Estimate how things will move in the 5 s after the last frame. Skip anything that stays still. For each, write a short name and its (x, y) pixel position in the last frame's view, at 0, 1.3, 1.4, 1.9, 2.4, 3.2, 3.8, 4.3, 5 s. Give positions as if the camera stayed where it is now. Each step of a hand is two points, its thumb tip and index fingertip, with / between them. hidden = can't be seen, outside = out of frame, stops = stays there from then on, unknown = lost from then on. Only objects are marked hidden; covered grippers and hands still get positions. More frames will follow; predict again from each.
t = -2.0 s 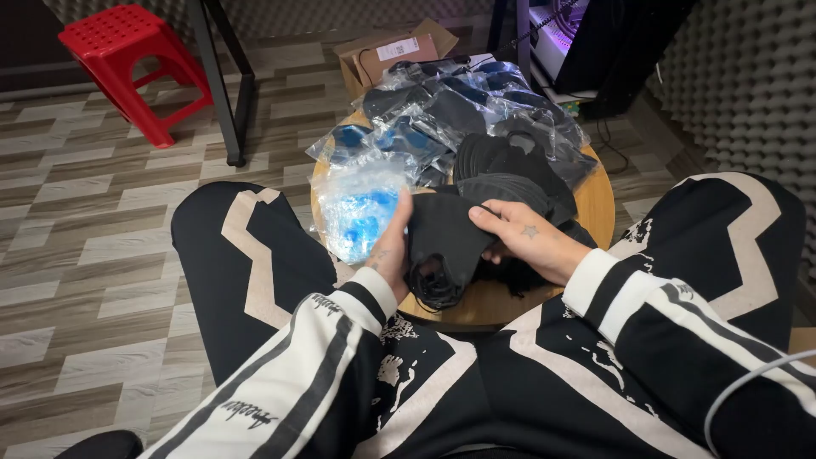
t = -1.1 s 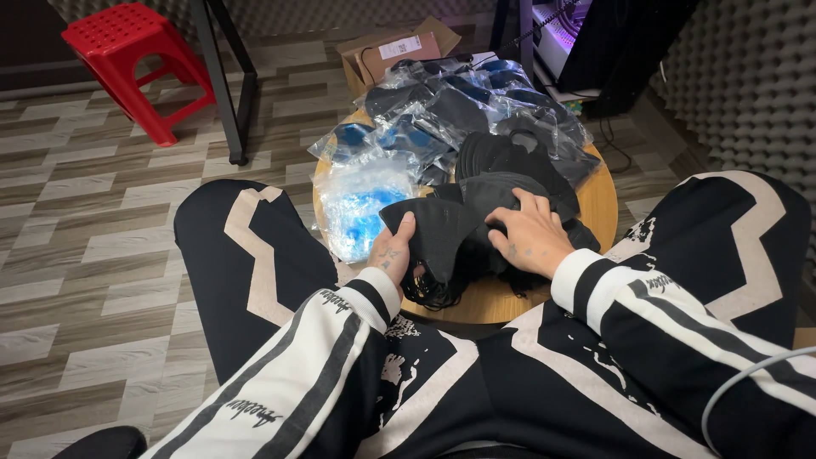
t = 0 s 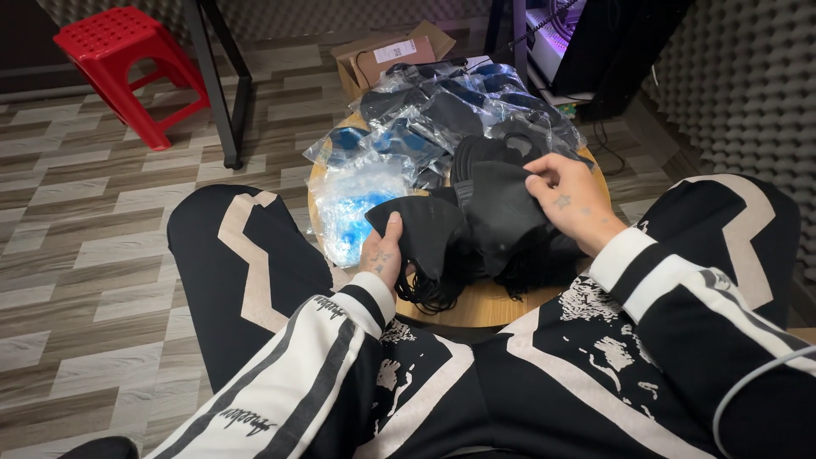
stack of black face masks: (421, 235) (438, 254) (443, 252) (444, 250) (444, 248) (432, 240) stops
black face mask: (502, 212) (449, 246) (449, 245) hidden hidden hidden hidden hidden hidden
black face mask: hidden hidden hidden hidden hidden (489, 226) (489, 226) (491, 224) (503, 218)
left hand: (402, 212)/(397, 222) (431, 202)/(423, 225) (431, 203)/(424, 227) (403, 191)/(431, 188) (410, 186)/(437, 191) (415, 211)/(407, 222) stops
right hand: (530, 182)/(525, 172) (467, 215)/(471, 206) (469, 213)/(469, 213) (467, 211)/(457, 230) (469, 206)/(461, 225) (490, 239)/(487, 227) (497, 239)/(500, 209) (511, 223)/(518, 194) (532, 176)/(525, 173)

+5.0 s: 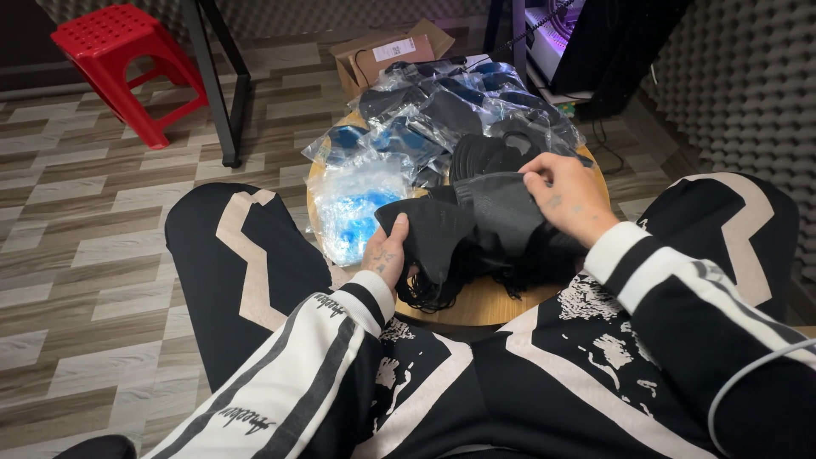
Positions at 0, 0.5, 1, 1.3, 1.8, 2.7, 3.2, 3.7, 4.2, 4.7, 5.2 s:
stack of black face masks: (426, 236) (426, 249) (437, 253) (445, 251) (444, 244) (449, 245) (430, 243) (432, 241) (430, 242) (427, 234) (436, 249)
black face mask: (502, 217) (451, 247) (450, 248) (450, 246) hidden hidden hidden hidden hidden hidden hidden
black face mask: hidden hidden hidden hidden hidden hidden (489, 226) (496, 217) (508, 209) (488, 240) (452, 244)
left hand: (412, 208)/(404, 218) (418, 207)/(411, 218) (435, 207)/(432, 216) (430, 184)/(425, 218) (415, 198)/(421, 209) (436, 203)/(443, 215) (412, 220)/(407, 229) (417, 217)/(407, 229) (413, 218)/(406, 228) (408, 210)/(399, 219) (431, 213)/(427, 222)
right hand: (532, 174)/(524, 171) (474, 213)/(463, 212) (473, 218)/(474, 215) (473, 215)/(476, 211) (469, 209)/(464, 227) (467, 208)/(463, 221) (504, 223)/(507, 208) (520, 216)/(531, 192) (541, 177)/(539, 171) (507, 206)/(489, 208) (481, 220)/(484, 214)

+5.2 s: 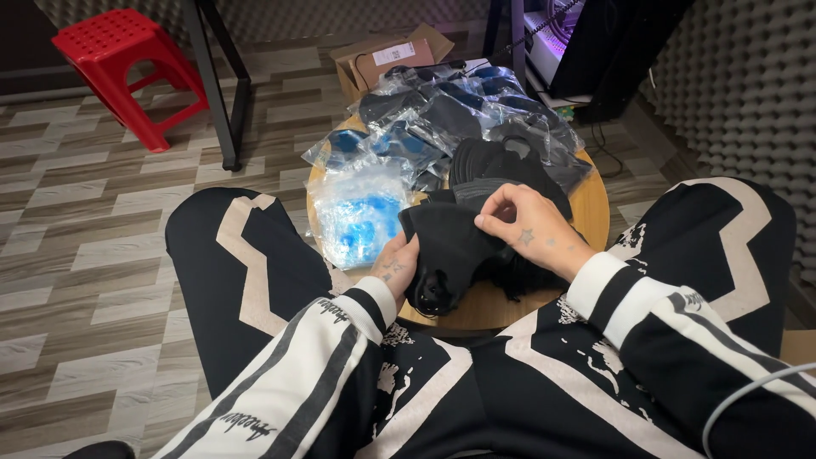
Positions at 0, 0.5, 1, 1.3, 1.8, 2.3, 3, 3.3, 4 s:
stack of black face masks: (436, 252) (444, 252) (445, 247) (449, 246) (473, 236) (491, 222) (495, 226) stops
clear plastic bag: (356, 221) (356, 221) (356, 221) (356, 221) (356, 221) (356, 221) (369, 215) (369, 212) (365, 184)
left hand: (431, 217)/(427, 225) (431, 209)/(423, 228) (405, 196)/(423, 187) (405, 194)/(426, 190) (439, 226)/(432, 222) (398, 209)/(389, 206) (355, 215)/(337, 213) (336, 200)/(317, 202) (364, 189)/(358, 177)
right hand: (480, 224)/(484, 217) (478, 222)/(482, 213) (477, 216)/(466, 236) (477, 217)/(468, 231) (468, 213)/(466, 213) (495, 201)/(496, 203) (503, 209)/(506, 208) (504, 207)/(507, 207) (502, 214)/(503, 213)

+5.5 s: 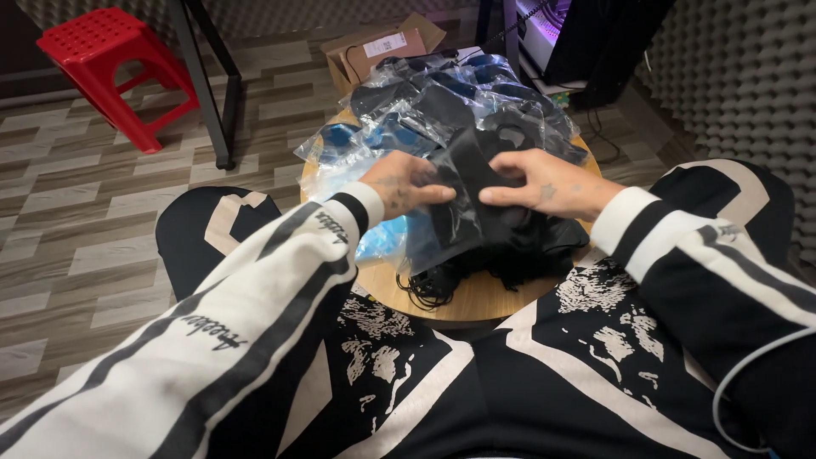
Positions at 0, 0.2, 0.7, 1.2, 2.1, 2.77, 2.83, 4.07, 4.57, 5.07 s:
stack of black face masks: (482, 191) (484, 193) (472, 211) (459, 206) (430, 162) (476, 137) (477, 132) hidden hidden hidden
clear plastic bag: (454, 198) (458, 195) (467, 215) (479, 202) (424, 144) (467, 124) (468, 118) hidden hidden hidden
left hand: (452, 197)/(437, 182) (452, 195)/(431, 176) (447, 188)/(422, 133) (451, 196)/(440, 180) (407, 155)/(393, 156) (457, 163)/(432, 162) (465, 164)/(441, 159) (446, 229)/(439, 225) (439, 235)/(433, 229) (437, 233)/(432, 228)
right hand: (482, 194)/(487, 183) (487, 203)/(488, 201) (484, 221)/(477, 218) (463, 214)/(465, 214) (529, 171)/(516, 169) (525, 156)/(514, 161) (526, 155)/(514, 160) unknown

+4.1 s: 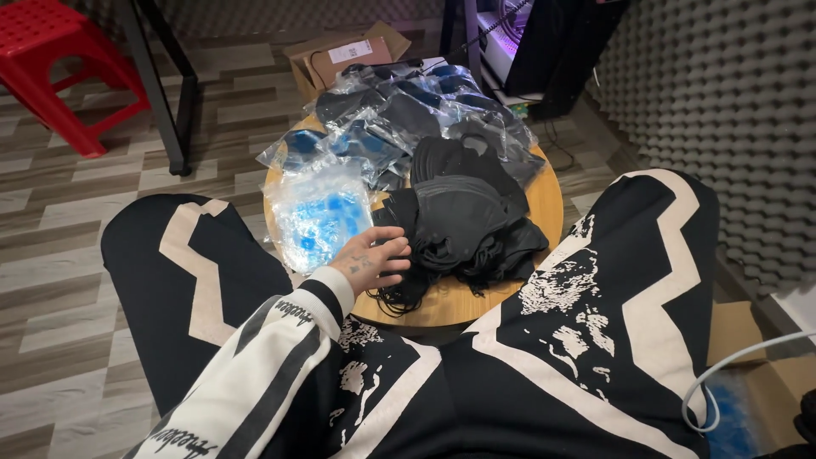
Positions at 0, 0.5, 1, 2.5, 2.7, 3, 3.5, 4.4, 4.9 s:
black face mask: (459, 222) (459, 222) (459, 222) (459, 222) (459, 222) (459, 222) (441, 220) (442, 232) (397, 248)
left hand: (404, 238)/(399, 234) (398, 244)/(393, 238) (397, 242)/(392, 237) (386, 240)/(383, 241) (380, 233)/(377, 244) (379, 232)/(376, 245) (386, 221)/(387, 234) (412, 222)/(404, 227) (413, 236)/(392, 242)

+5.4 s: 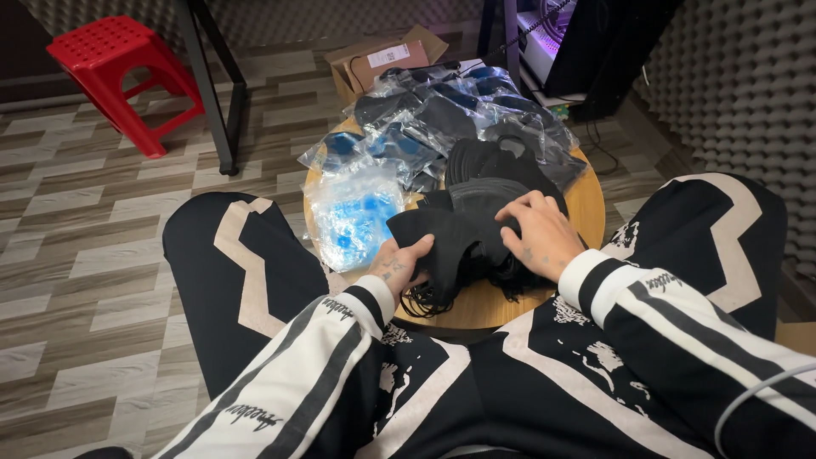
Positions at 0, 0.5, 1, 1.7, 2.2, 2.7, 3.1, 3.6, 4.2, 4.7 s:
black face mask: (433, 245) (430, 248) (429, 247) (425, 239) (431, 260) (443, 261) (448, 256) (451, 259) (434, 258) (431, 249)
black face mask: (490, 224) (490, 224) (496, 223) (519, 210) (449, 252) (454, 255) (452, 252) (455, 255) (437, 256) (434, 247)
left hand: (444, 231)/(424, 236) (427, 233)/(405, 241) (426, 230)/(408, 239) (413, 220)/(406, 232) (441, 226)/(440, 240) (437, 216)/(424, 244) (414, 201)/(429, 209) (419, 205)/(442, 206) (418, 233)/(404, 246) (423, 221)/(410, 233)
right hand: (505, 233)/(501, 224) (507, 239)/(503, 228) (522, 214)/(521, 197) (543, 189)/(543, 184) (474, 237)/(476, 231) (479, 238)/(484, 229) (478, 234)/(471, 238) (479, 235)/(467, 247) (492, 231)/(489, 222) (506, 220)/(514, 197)

